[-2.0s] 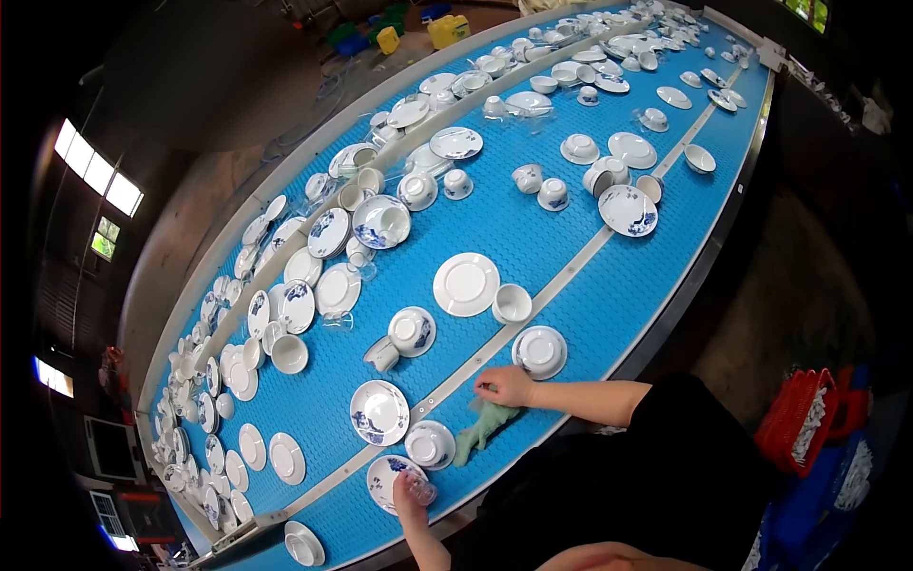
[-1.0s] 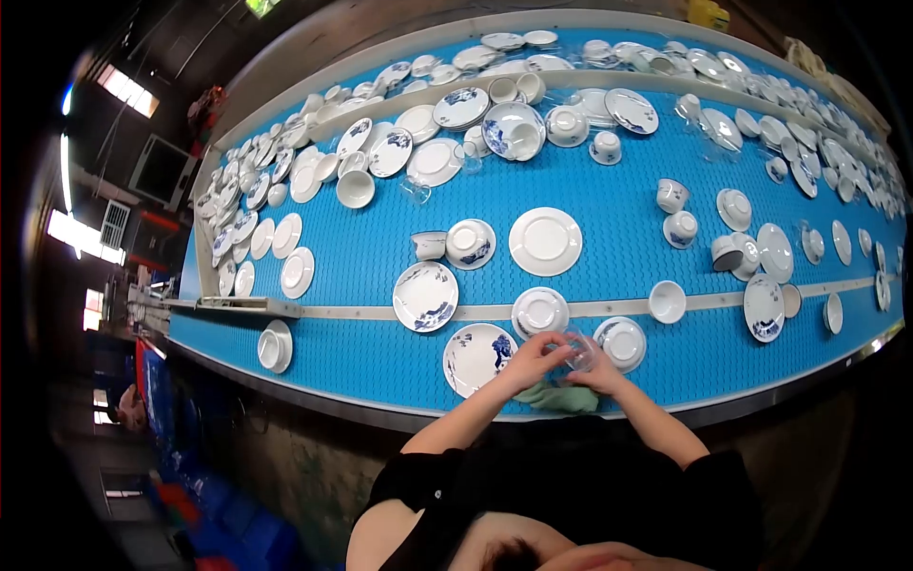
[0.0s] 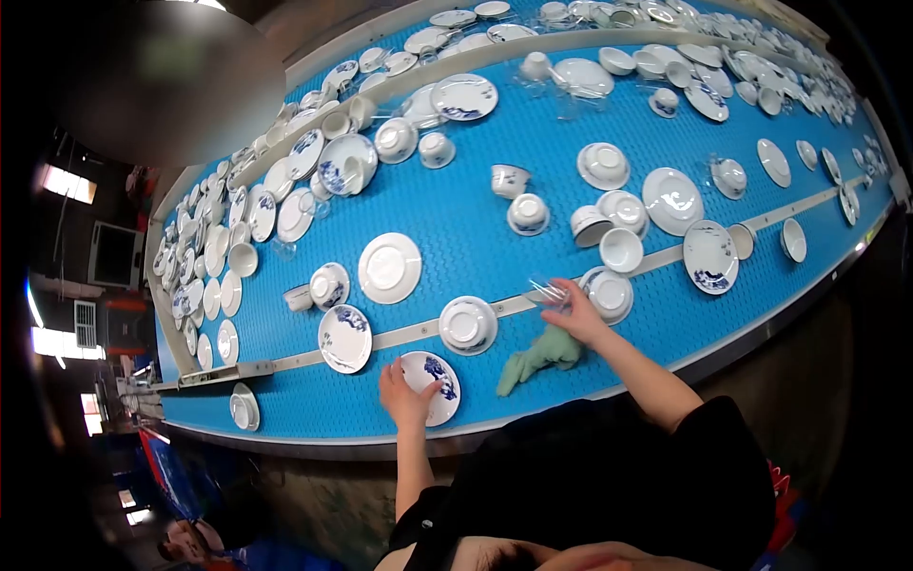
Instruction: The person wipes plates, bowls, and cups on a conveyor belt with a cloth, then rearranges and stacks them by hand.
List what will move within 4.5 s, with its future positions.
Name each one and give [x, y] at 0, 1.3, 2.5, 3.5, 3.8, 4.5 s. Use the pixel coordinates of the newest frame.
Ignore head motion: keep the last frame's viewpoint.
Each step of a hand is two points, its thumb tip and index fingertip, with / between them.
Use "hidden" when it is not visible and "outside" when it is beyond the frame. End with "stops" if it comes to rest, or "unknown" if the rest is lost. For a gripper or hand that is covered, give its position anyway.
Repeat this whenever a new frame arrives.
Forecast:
green cloth: [539, 357] [732, 244] [766, 227] [812, 256] [804, 248] [772, 206]
clear drinking glass: [548, 295] [711, 169] [711, 169] hidden hidden hidden
blue-patterned white plate: [427, 388] [766, 310] [625, 318] stops
blue-patterned white plate: [710, 257] [710, 257] [770, 237] [727, 273] stops
dark-rimmed white bowl: [622, 211] [622, 211] [622, 211] [753, 209] [772, 218] [757, 283]
white bowl: [793, 240] [793, 240] [793, 240] [793, 240] [784, 218] [744, 264]
left hand: [439, 385]/[399, 360] [662, 343]/[642, 320] [791, 225]/[783, 194] [811, 190]/[813, 191] [821, 200]/[825, 197] [813, 245]/[802, 255]
right hand: [545, 317]/[554, 284] [800, 228]/[796, 220] [822, 246]/[824, 237] [846, 212]/[844, 215] [829, 211]/[825, 205] [817, 179]/[816, 155]

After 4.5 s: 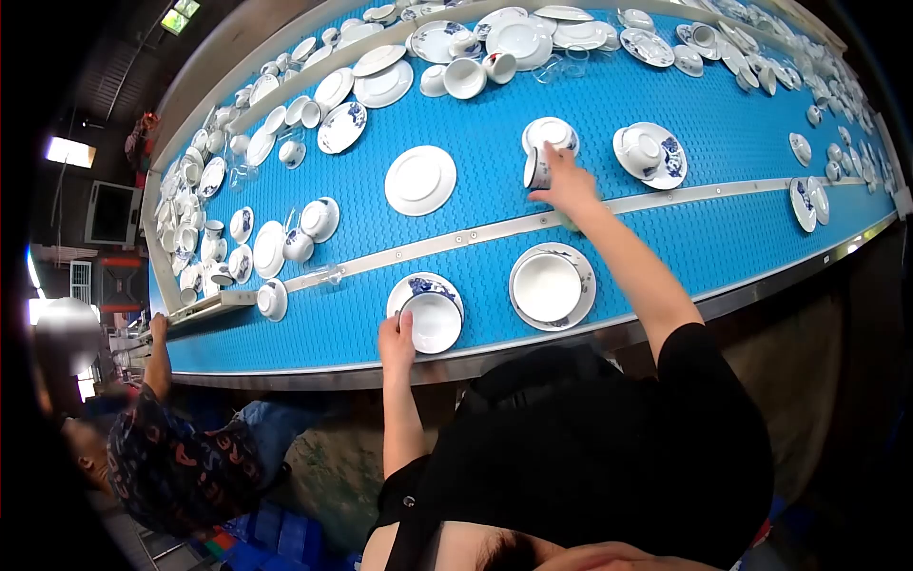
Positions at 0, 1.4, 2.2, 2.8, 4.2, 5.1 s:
green cloth: [568, 218] [719, 278] [764, 278] [792, 213] [816, 171] [843, 179]
dark-rimmed white bowl: [431, 323] [533, 302] stops
small white cup: [538, 168] [536, 302] stops
white bowl: [639, 148] [670, 230] [704, 259] [739, 253] stops
small white cup: [271, 298] [271, 298] [271, 298] [490, 242] [799, 194] [744, 254]
blue-patterned white bowl: hidden [804, 148] [804, 148] [804, 148] [799, 144] [833, 207]
left hand: [409, 312]/[408, 317] [628, 242]/[640, 239] [731, 248]/[715, 237] [514, 236]/[467, 243] [802, 174]/[805, 181] [836, 188]/[831, 187]
right hand: [538, 193]/[555, 145] [717, 209]/[687, 212] [750, 236]/[731, 232] [785, 174]/[781, 163] [806, 154]/[803, 129] [838, 142]/[825, 138]

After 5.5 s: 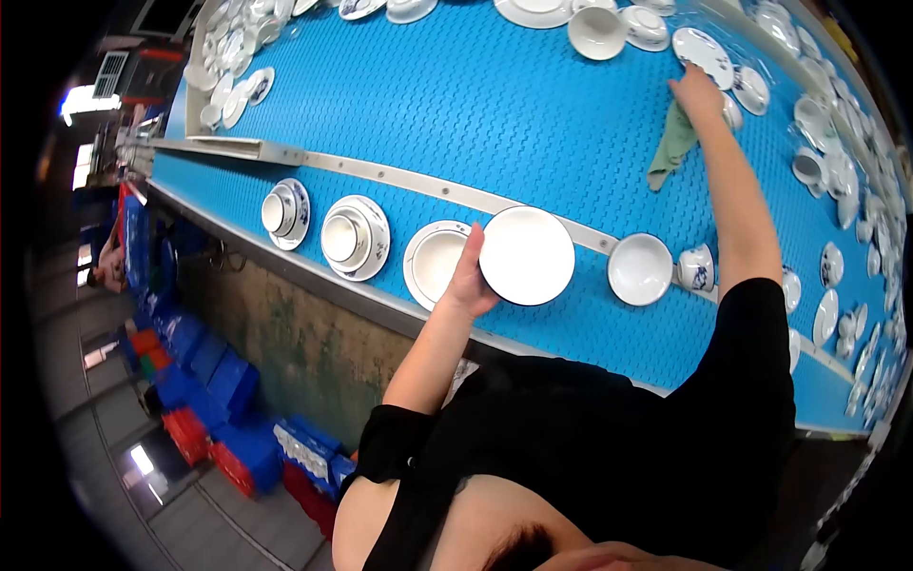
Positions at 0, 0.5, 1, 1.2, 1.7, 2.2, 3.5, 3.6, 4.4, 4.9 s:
green cloth: [672, 143] [626, 256] [703, 158] [706, 236] [780, 373] [775, 393] [756, 378] [761, 400] [803, 426] [814, 459]
blue-patterned white bowl: [526, 256] [527, 238] [571, 330] [675, 373] stops
blue-patterned white plate: [702, 57] [604, 161] [662, 361] stops
small blue-patterned cup: [730, 111] [730, 111] [720, 119] [690, 162] [540, 322] [592, 359] stops
blue-patterned white plate: [745, 325] [745, 325] [745, 325] [745, 325] [745, 325] [761, 356] [737, 379] stops
small blue-patterned cup: [709, 278] [709, 278] [709, 278] [709, 278] [709, 278] [709, 278] [643, 372] [660, 379] stops
small blue-patterned cup: [695, 267] [695, 267] [695, 267] [695, 267] [695, 267] [695, 267] [728, 332] [738, 357] [774, 428] [774, 428]
blue-patterned white plate: [826, 321] [826, 321] [826, 321] [826, 321] [826, 321] [826, 321] [826, 321] [826, 321] [802, 377] [804, 436]
blue-patterned white bowl: [787, 300] [787, 300] [787, 300] [787, 300] [787, 300] [787, 300] [787, 300] [787, 300] [738, 250] [744, 277]
left hand: [467, 222]/[524, 220] [491, 217]/[521, 206] [573, 305]/[563, 287] [603, 286]/[619, 265] [498, 337]/[529, 299] [697, 393]/[693, 365] [708, 436]/[692, 420] [747, 456]/[733, 428] [827, 357]/[830, 328] [819, 391]/[825, 369]
right hand: [671, 80]/[687, 68] [633, 221]/[620, 206] [716, 127]/[715, 126] [708, 207]/[697, 183] [800, 360]/[812, 341] [790, 385]/[795, 379] [762, 345]/[755, 327] [771, 375]/[761, 359] [810, 412]/[835, 366] [826, 441]/[831, 425]

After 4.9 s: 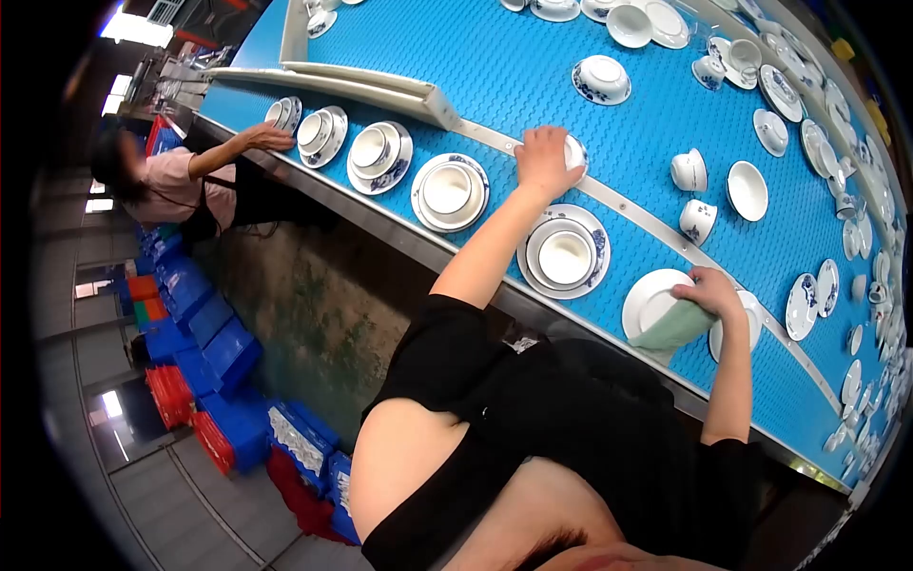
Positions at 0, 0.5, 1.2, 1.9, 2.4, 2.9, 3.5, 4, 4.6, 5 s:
green cloth: [673, 328] [689, 370] [734, 416] [721, 510] [728, 486] [690, 459] [759, 419] [713, 505] [781, 496] [792, 467]
small blue-patterned cup: [368, 147] [368, 147] [368, 147] [368, 147] [368, 147] [368, 147] [503, 204] [670, 401] [482, 183] [499, 203]
small blue-patterned cup: [447, 187] [454, 183] [593, 325] [660, 438] [558, 350] [541, 244] stops
blue-patterned white plate: [659, 307] [680, 299] [742, 429] stops
blue-patterned white bowl: [566, 154] [628, 183] [628, 183] [628, 183] [628, 183] [628, 183] [628, 183] [628, 183] [628, 183] [789, 396]
left hand: [580, 169]/[561, 135] [489, 212]/[427, 194] [600, 406]/[628, 386] [696, 540]/[697, 517] [613, 504]/[566, 477] [462, 257]/[381, 227] [521, 365]/[475, 252] [700, 511]/[719, 470] [605, 281]/[518, 274] [661, 332]/[587, 332]
right hand: [678, 291]/[692, 282] [691, 370]/[701, 352] [733, 458]/[737, 438] [688, 532]/[685, 531] [702, 490]/[706, 479] [715, 437]/[687, 415] [755, 442]/[777, 398] [709, 489]/[702, 479] [809, 477]/[793, 476] [797, 449]/[824, 419]

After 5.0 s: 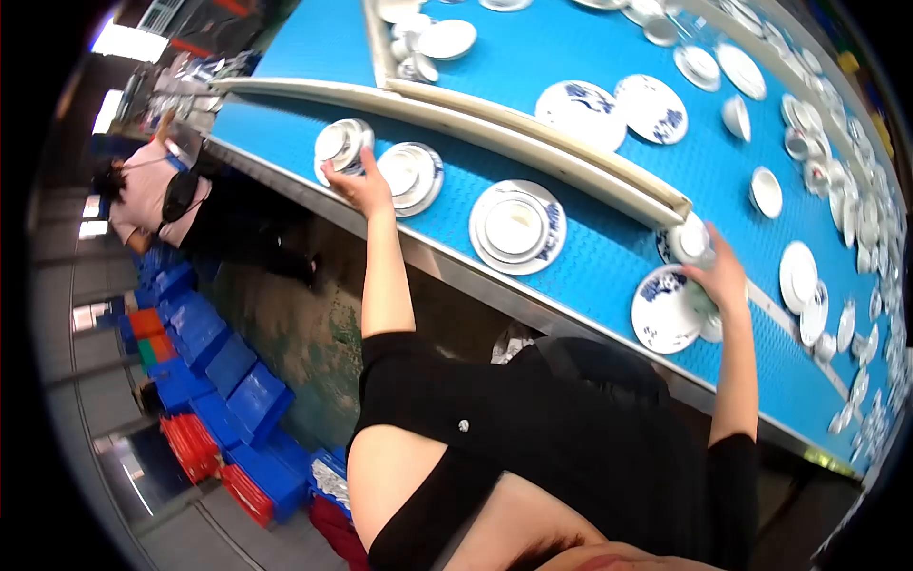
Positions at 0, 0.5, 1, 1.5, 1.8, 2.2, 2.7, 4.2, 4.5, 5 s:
green cloth: [699, 297] [749, 303] [786, 343] [769, 377] [806, 414] [807, 442] [853, 385] [839, 433] [874, 378] [871, 383]
blue-patterned white bowl: [686, 240] [730, 241] [655, 316] [637, 305] [670, 325] [728, 365] stops
blue-patterned white plate: [717, 289] [717, 289] [717, 289] [691, 335] [718, 352] [771, 368] [773, 390] stops
small white cup: hidden [825, 347] [825, 347] [825, 347] [825, 347] [814, 338] [810, 346] [717, 359] stops
small blue-patterned cup: hidden hidden hidden [868, 355] [868, 355] [868, 355] [870, 355] [838, 405] [836, 421] [855, 424]
blue-patterned white plate: hidden hidden hidden [862, 389] [862, 389] [862, 389] [862, 389] [797, 410] [787, 413] [787, 413]
white bowl: hidden hidden hidden hidden hidden hidden hidden [896, 354] [896, 354] [884, 373]
left hand: [373, 148]/[329, 162] [657, 312]/[654, 293] [703, 308]/[707, 316] [707, 317]/[701, 302] [748, 350]/[739, 333] [825, 367]/[822, 336] [840, 374]/[835, 362] [842, 394]/[836, 394] [839, 412]/[837, 405] [857, 415]/[854, 410]
right hand: [690, 270]/[713, 224] [745, 272]/[757, 246] [776, 319]/[773, 299] [767, 358]/[778, 337] [806, 401]/[808, 389] [810, 432]/[814, 427] [859, 370]/[871, 357] [846, 418]/[844, 417] [883, 368]/[885, 363] [877, 373]/[874, 375]

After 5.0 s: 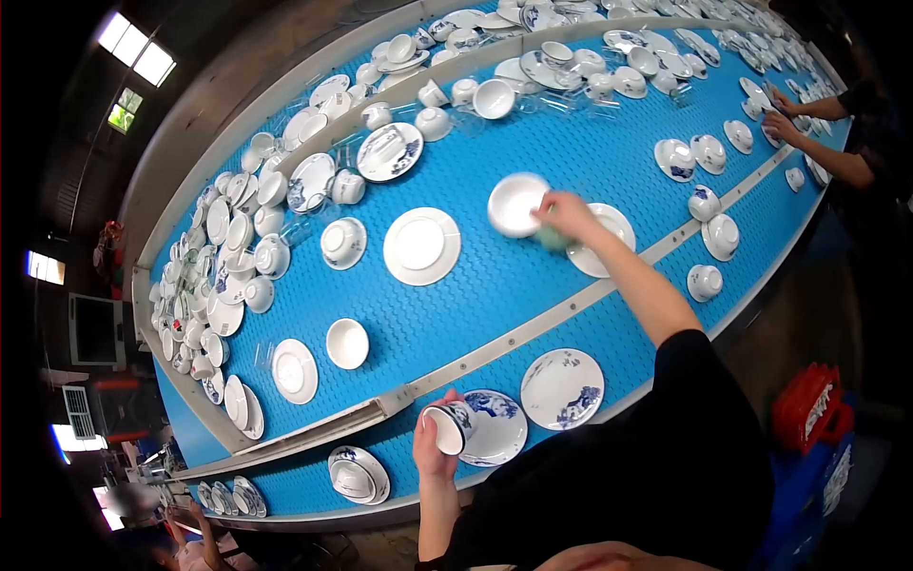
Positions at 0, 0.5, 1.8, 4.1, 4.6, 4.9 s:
green cloth: [553, 236] [634, 293] [626, 254] [827, 225] [807, 209] [813, 198]
blue-patterned white bowl: [354, 478] [354, 478] [354, 478] [354, 478] [354, 478] [350, 457]
small blue-patterned cup: [448, 427] [508, 421] [558, 425] [799, 393] [753, 379] [753, 379]
white bowl: [519, 204] [546, 406] stops
white bowl: [720, 236] [720, 236] [609, 343] [797, 332] stops
white plate: [602, 238] [602, 238] [573, 258] [805, 287] stops
small blue-patterned cup: [703, 203] [703, 203] [703, 203] [703, 203] [773, 172] [780, 167]
left hand: [427, 417]/[444, 402] [488, 408]/[493, 396] [612, 353]/[632, 331] [806, 393]/[765, 409] [657, 435]/[596, 515] [473, 496]/[455, 540]
right hand: [532, 217]/[546, 219] [624, 277]/[613, 264] [597, 251]/[587, 208] [818, 234]/[811, 230] [799, 182]/[793, 157] [805, 173]/[799, 153]

